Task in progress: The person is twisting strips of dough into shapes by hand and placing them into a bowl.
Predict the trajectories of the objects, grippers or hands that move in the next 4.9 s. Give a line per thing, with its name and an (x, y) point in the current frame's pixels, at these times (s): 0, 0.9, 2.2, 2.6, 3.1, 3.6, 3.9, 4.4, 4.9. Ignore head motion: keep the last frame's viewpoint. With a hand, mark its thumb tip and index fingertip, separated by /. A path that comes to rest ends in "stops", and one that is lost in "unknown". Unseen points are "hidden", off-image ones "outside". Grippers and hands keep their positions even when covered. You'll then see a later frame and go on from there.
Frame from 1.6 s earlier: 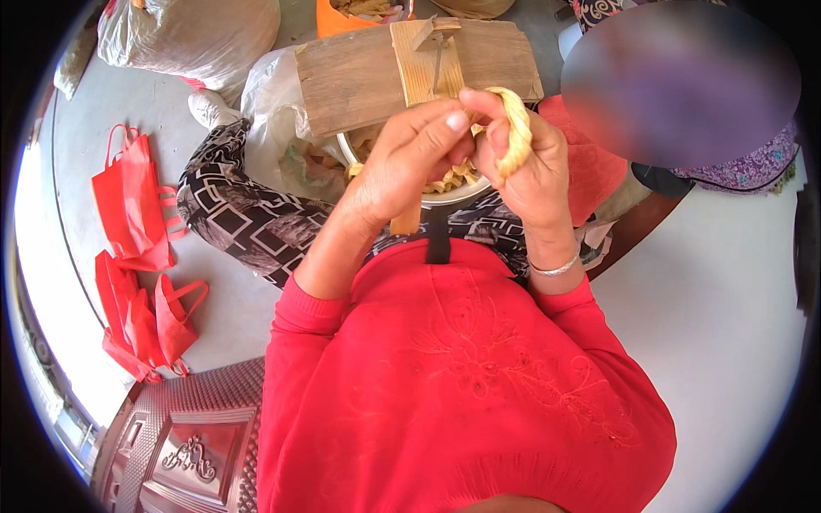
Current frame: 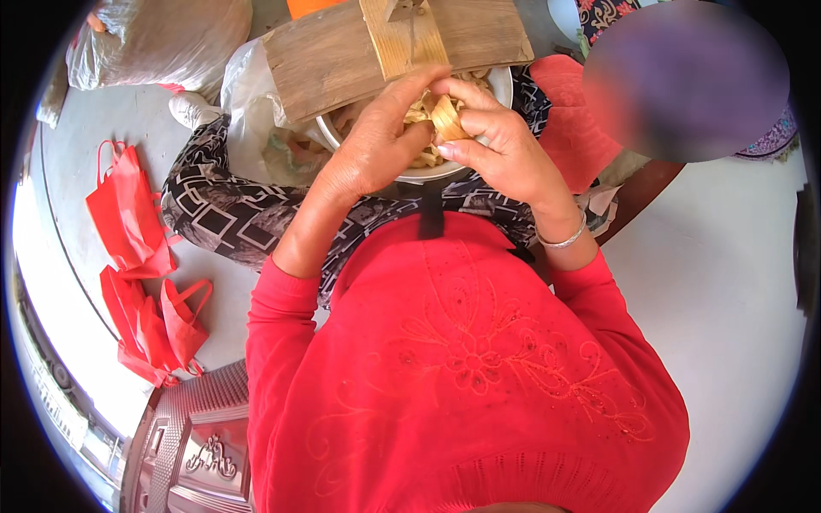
long yellow dough strip: (446, 121) (448, 133) (448, 101) (435, 114) (432, 132) (433, 146) (441, 121) (433, 130) (435, 130)
left hand: (423, 117)/(440, 72) (438, 149)/(433, 146) (449, 130)/(452, 124) (436, 144)/(436, 147) (410, 141)/(415, 126) (434, 163)/(438, 123) (432, 126)/(429, 113) (420, 134)/(428, 120) (432, 140)/(429, 125)
right hand: (447, 146)/(452, 138) (463, 134)/(469, 123) (441, 103)/(428, 80) (442, 110)/(430, 104) (427, 136)/(430, 147) (432, 148)/(424, 154) (441, 135)/(433, 133) (440, 107)/(433, 102) (447, 125)/(445, 120)

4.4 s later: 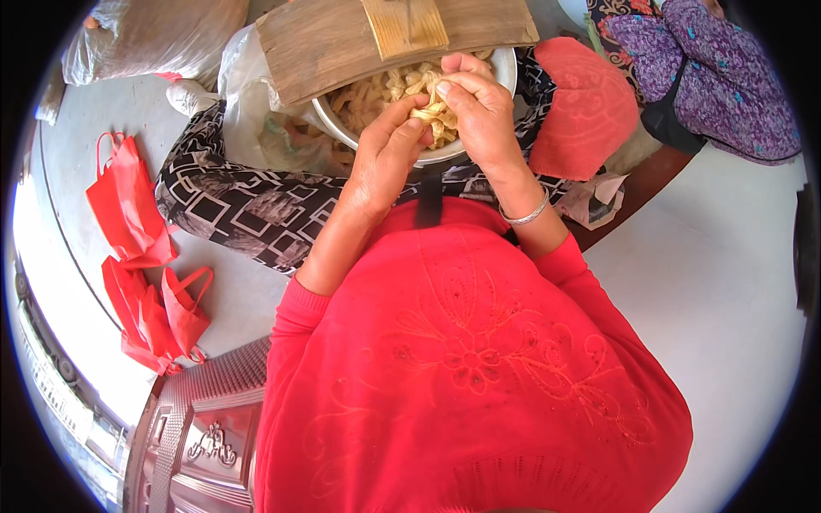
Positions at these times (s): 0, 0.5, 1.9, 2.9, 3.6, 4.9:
long yellow dough strip: (432, 112) (434, 112) (446, 165) (411, 30) (363, 165) (426, 82)
left hand: (418, 115)/(427, 101) (431, 122)/(428, 106) (413, 176)/(409, 196) (385, 28)/(387, 35) (401, 72)/(395, 75) (433, 109)/(439, 104)
right hand: (440, 87)/(432, 83) (446, 106)/(445, 101) (470, 160)/(484, 163) (439, 26)/(435, 25) (425, 65)/(423, 53) (429, 83)/(410, 65)

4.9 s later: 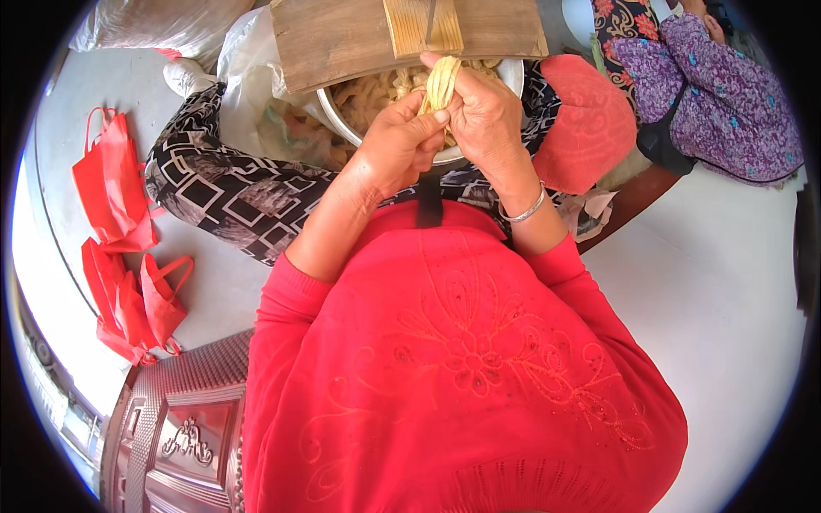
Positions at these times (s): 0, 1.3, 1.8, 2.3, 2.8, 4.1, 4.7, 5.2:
long yellow dough strip: (441, 83) (435, 112) (429, 134) (430, 129) (433, 145) (433, 26) (428, 123) (493, 244)
left hand: (446, 111)/(450, 107) (422, 111)/(425, 107) (411, 153)/(411, 138) (409, 141)/(403, 128) (416, 147)/(414, 148) (399, 18)/(404, 23) (429, 83)/(430, 94) (490, 124)/(478, 128)
right hand: (444, 85)/(428, 65) (432, 124)/(430, 123) (460, 106)/(450, 96) (440, 137)/(441, 120) (449, 142)/(444, 145) (463, 26)/(458, 22) (437, 75)/(442, 71) (495, 253)/(484, 253)

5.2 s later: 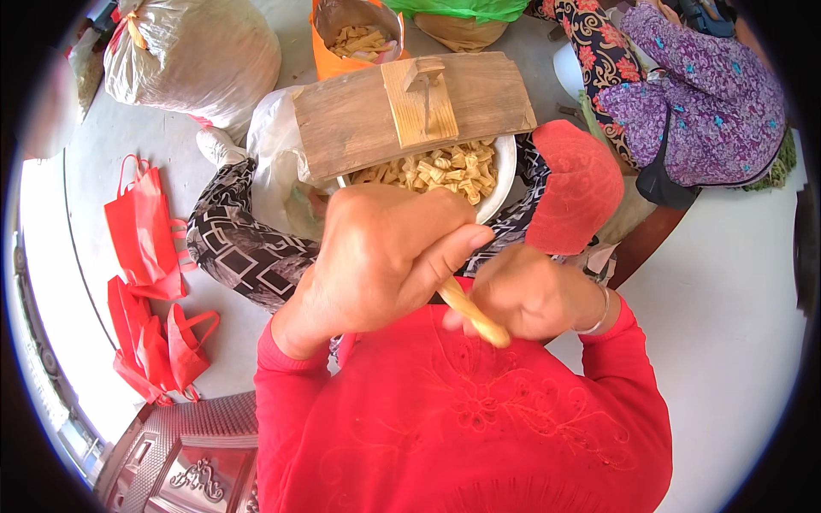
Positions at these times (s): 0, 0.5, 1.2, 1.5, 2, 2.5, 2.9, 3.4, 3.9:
long yellow dough strip: (472, 312) (464, 157) (453, 207) (453, 175) (440, 200) (455, 226) (456, 230) (438, 158) (419, 113)
left hand: (461, 217)/(456, 218) (464, 187)/(470, 183) (451, 218)/(449, 189) (441, 179)/(442, 183) (430, 218)/(431, 222) (432, 228)/(422, 239) (448, 221)/(436, 242) (416, 159)/(424, 166) (398, 103)/(398, 109)
right hand: (477, 318)/(468, 319) (456, 154)/(449, 135) (447, 205)/(438, 199) (451, 187)/(448, 180) (468, 169)/(462, 155) (471, 227)/(488, 224) (468, 234)/(481, 230) (462, 152)/(454, 154) (446, 109)/(444, 106)

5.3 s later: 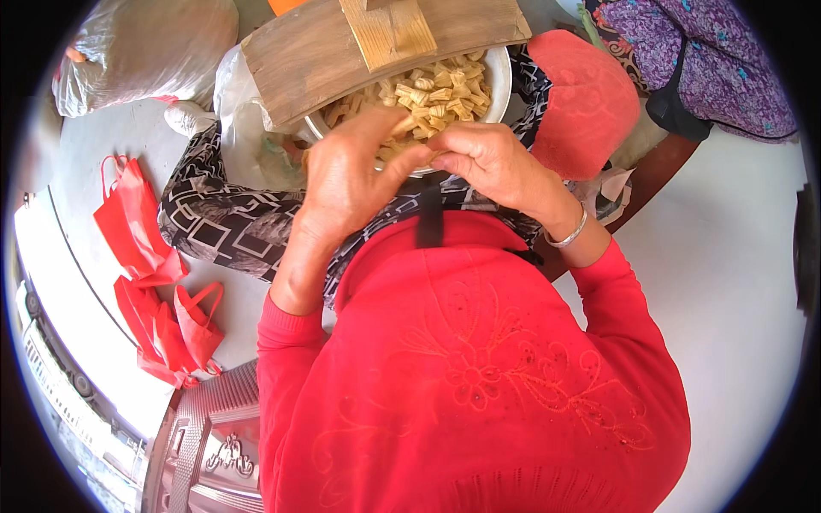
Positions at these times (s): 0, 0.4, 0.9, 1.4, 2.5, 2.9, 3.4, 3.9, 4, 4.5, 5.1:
long yellow dough strip: (413, 145) (431, 140) (469, 161) (465, 83) (441, 126) (442, 112) (432, 108) (435, 116) (439, 118) (447, 130) (434, 103)
left hand: (415, 145)/(398, 116) (404, 165)/(409, 150) (457, 183)/(438, 200) (474, 112)/(480, 102) (433, 145)/(433, 106) (436, 125)/(437, 118) (418, 98)/(440, 99) (431, 138)/(423, 134) (433, 137)/(423, 132) (428, 142)/(422, 140) (419, 111)/(424, 124)
right hand: (436, 162)/(444, 155) (469, 146)/(466, 134) (463, 122)/(494, 131) (454, 81)/(443, 57) (442, 124)/(421, 125) (441, 125)/(439, 127) (437, 99)/(429, 97) (457, 109)/(457, 105) (459, 121)/(472, 122) (466, 108)/(456, 103) (449, 96)/(441, 96)

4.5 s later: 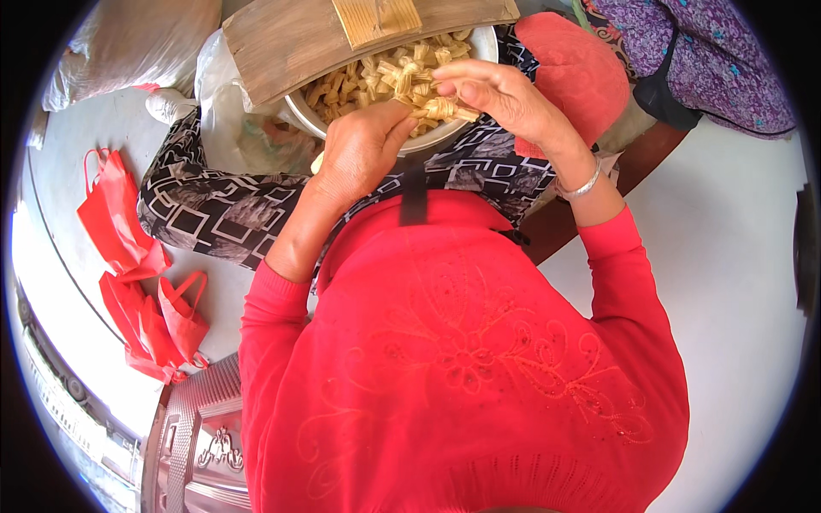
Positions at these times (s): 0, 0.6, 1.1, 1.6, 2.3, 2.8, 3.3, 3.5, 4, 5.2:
long yellow dough strip: (434, 109) (421, 83) (386, 11) (330, 25) (383, 139) (366, 122) (392, 134) (404, 140) (437, 158) (435, 102)
left hand: (414, 121)/(407, 120) (405, 90)/(410, 104) (355, 11)/(358, 12) (329, 38)/(330, 26) (405, 154)/(398, 152) (384, 139)/(391, 128) (419, 149)/(425, 138) (422, 153)/(420, 167) (420, 166)/(418, 151) (438, 128)/(435, 132)
right hand: (454, 86)/(442, 82) (436, 75)/(428, 76) (411, 1)/(406, 3) (417, 51)/(406, 32) (418, 160)/(418, 152) (422, 130)/(425, 121) (389, 143)/(391, 121) (391, 126)/(415, 124) (442, 134)/(452, 141) (440, 98)/(438, 80)

